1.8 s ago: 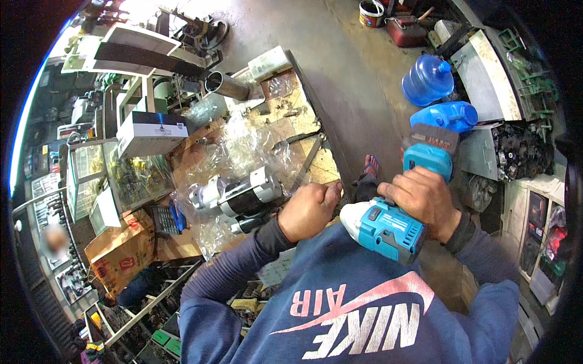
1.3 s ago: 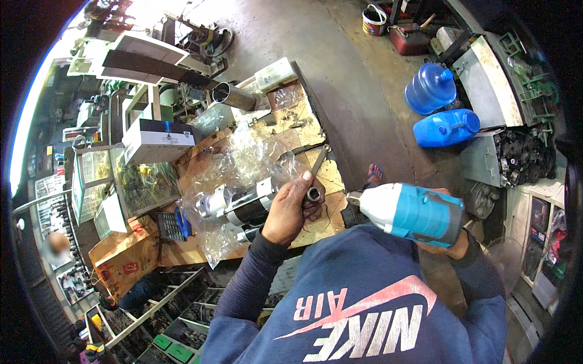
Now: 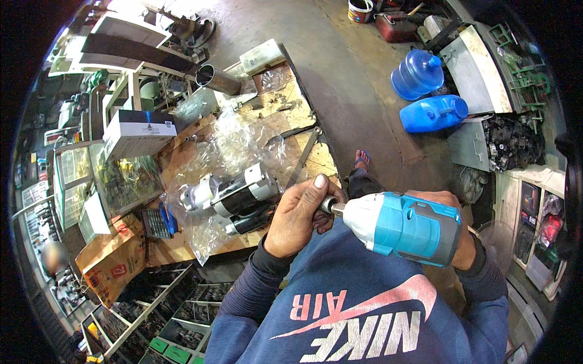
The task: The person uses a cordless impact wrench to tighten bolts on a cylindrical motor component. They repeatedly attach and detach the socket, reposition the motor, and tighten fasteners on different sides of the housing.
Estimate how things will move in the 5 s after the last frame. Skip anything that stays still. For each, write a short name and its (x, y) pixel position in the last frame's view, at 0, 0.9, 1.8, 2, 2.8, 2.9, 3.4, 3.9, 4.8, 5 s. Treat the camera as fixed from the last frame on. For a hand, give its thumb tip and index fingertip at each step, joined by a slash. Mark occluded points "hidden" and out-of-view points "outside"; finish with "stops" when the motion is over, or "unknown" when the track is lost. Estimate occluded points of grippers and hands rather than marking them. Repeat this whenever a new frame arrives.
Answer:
teal cordless impact wrench: (405, 227) (400, 230) (395, 238) (393, 236) (371, 160) (365, 162) (377, 174) (380, 187) (374, 198) (371, 197)
silver and black cylindrical motor: (232, 197) (232, 197) (232, 197) (232, 197) (227, 190) (229, 189) (259, 191) (248, 211) stops
short steel socket: (329, 206) (332, 210) (329, 223) (328, 222) (309, 163) (306, 165) (309, 185) (312, 202) (307, 216) (303, 214)
left hand: (320, 175)/(340, 200) (322, 179)/(340, 205) (329, 191)/(325, 218) (330, 191)/(327, 217) (268, 206)/(247, 164) (268, 206)/(252, 167) (300, 210)/(277, 160) (308, 215)/(280, 173) (301, 219)/(273, 177) (300, 217)/(274, 177)
right hand: (398, 253)/(393, 217) (394, 258)/(388, 213) (386, 244)/(386, 216) (384, 240)/(383, 213) (362, 185)/(355, 173) (356, 185)/(350, 178) (369, 207)/(358, 177) (370, 223)/(361, 192) (379, 234)/(361, 185) (370, 233)/(355, 188)

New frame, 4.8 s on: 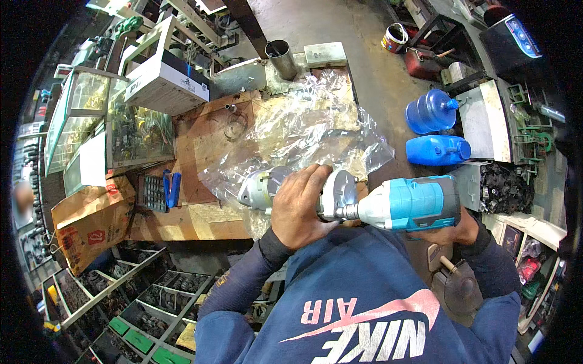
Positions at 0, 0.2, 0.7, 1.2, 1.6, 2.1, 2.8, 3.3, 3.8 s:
teal cordless impact wrench: (412, 205) (412, 203) (418, 203) (428, 189) (412, 185) (407, 184) (414, 182) (441, 123) (167, 127)
silver and black cylindrical motor: (299, 193) (300, 191) (299, 192) (300, 196) (296, 199) (295, 200) (292, 202) (279, 211) (271, 211)
short steel socket: (345, 212) (346, 208) (351, 210) (369, 187) (356, 183) (350, 186) (354, 185) (359, 108) (111, 166)
left hand: (336, 215)/(327, 167) (334, 213)/(327, 166) (332, 214)/(323, 166) (333, 217)/(317, 171) (325, 219)/(312, 176) (322, 219)/(310, 178) (320, 220)/(305, 179) stops
right hand: (409, 238)/(404, 192) (404, 236)/(401, 192) (412, 238)/(411, 189) (419, 225)/(417, 183) (401, 212)/(398, 183) (414, 204)/(410, 161) (414, 214)/(412, 167) (405, 162)/(406, 114) (174, 152)/(163, 137)

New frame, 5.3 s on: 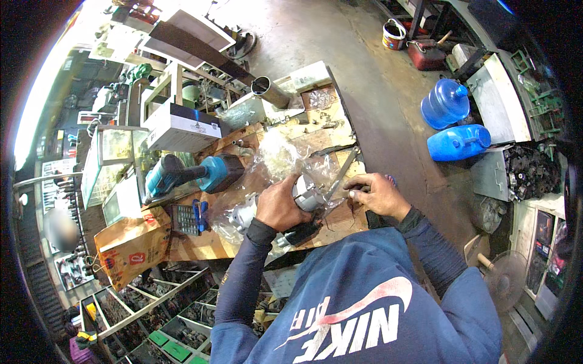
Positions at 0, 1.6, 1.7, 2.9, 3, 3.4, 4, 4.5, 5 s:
silver and black cylindrical motor: (278, 206) (280, 210) (281, 211) (265, 207) stops
left hand: (308, 215)/(296, 177) (305, 221)/(287, 181) (304, 221)/(287, 181) (230, 246)/(230, 223) (209, 246)/(215, 238) (278, 274)/(283, 274) (84, 281)/(84, 275) (117, 303)/(115, 293) (166, 287)/(169, 283)
right hand: (350, 193)/(345, 187) (316, 187)/(321, 186) (316, 187)/(321, 186) (353, 118)/(357, 99) (338, 112)/(345, 91) (200, 231)/(202, 220) (154, 265)/(151, 260) (70, 205)/(69, 203) (72, 194)/(71, 193)

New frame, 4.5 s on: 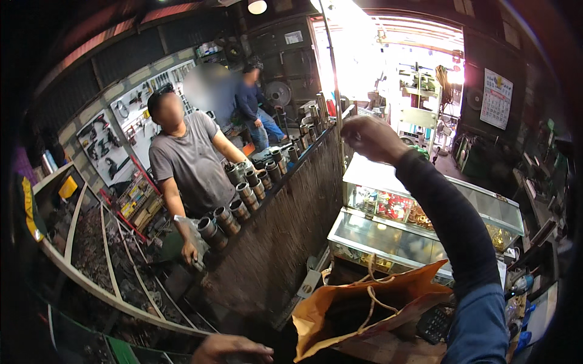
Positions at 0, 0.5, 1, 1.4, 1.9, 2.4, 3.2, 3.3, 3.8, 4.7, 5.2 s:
teal cordless impact wrench: (519, 286) (519, 286) (519, 286) (519, 286) (519, 286) (519, 286) (498, 287) (498, 288) (526, 336) outside outside
shiny chrome socket: hidden hidden hidden hidden (326, 133) (390, 341) hidden hidden hidden hidden hidden
left hand: outside/(268, 348) (269, 363)/(273, 360) outside/(262, 362) outside/(261, 359) (258, 363)/(261, 359) outside (503, 295)/(504, 282) (502, 293)/(501, 288) (510, 346)/(520, 333) outside outside
right hand: (350, 139)/(344, 136) (319, 130)/(314, 126) (316, 135)/(313, 133) (318, 134)/(316, 129) (330, 131)/(331, 129) (415, 343)/(408, 333) (490, 303)/(493, 286) (487, 302)/(491, 281) (514, 355)/(517, 324) outside outside

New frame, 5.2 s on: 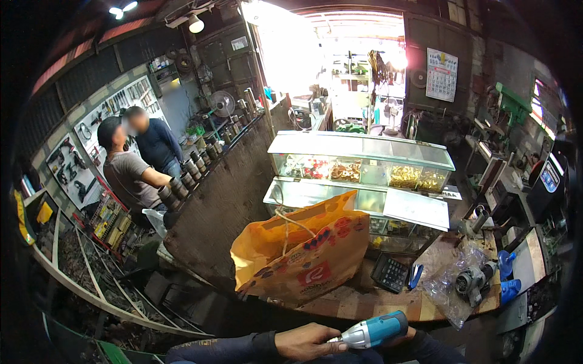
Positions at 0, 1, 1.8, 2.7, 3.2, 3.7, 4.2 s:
teal cordless impact wrench: (375, 331) (409, 308) (427, 275) (419, 277) (421, 273) (417, 274) (424, 272)
shiny chrome socket: hidden (377, 306) (391, 284) (394, 294) (393, 283) (400, 278) hidden
left hand: (345, 345)/(337, 347) (382, 314)/(376, 303) (388, 289)/(384, 285) (399, 300)/(389, 294) (363, 289)/(364, 282) (391, 289)/(395, 266) (390, 298)/(386, 283)
right hand: (370, 348)/(360, 327) (397, 321)/(394, 311) (418, 297)/(418, 267) (420, 306)/(415, 279) (418, 298)/(419, 272) (418, 295)/(422, 269) (411, 303)/(410, 273)

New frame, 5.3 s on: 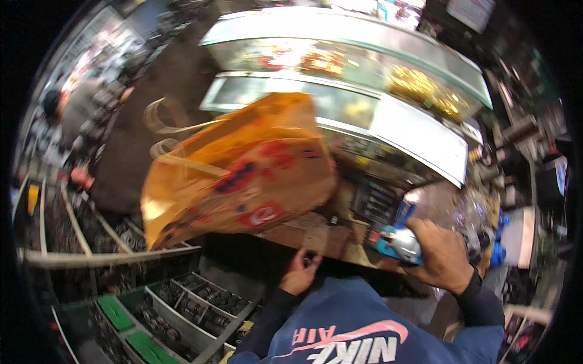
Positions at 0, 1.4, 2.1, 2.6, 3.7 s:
teal cordless impact wrench: (398, 244) (129, 171) (119, 160) stops
shiny chrome socket: (307, 260) hidden (125, 189) (88, 144) (87, 125)
left hand: (320, 258)/(315, 252) (160, 184)/(159, 165) (122, 189)/(132, 190) (88, 136)/(89, 134) (92, 132)/(105, 121)
right hand: (401, 266)/(410, 224) (128, 181)/(122, 161) (114, 177)/(109, 150) (91, 155)/(86, 144) (87, 134)/(83, 123)

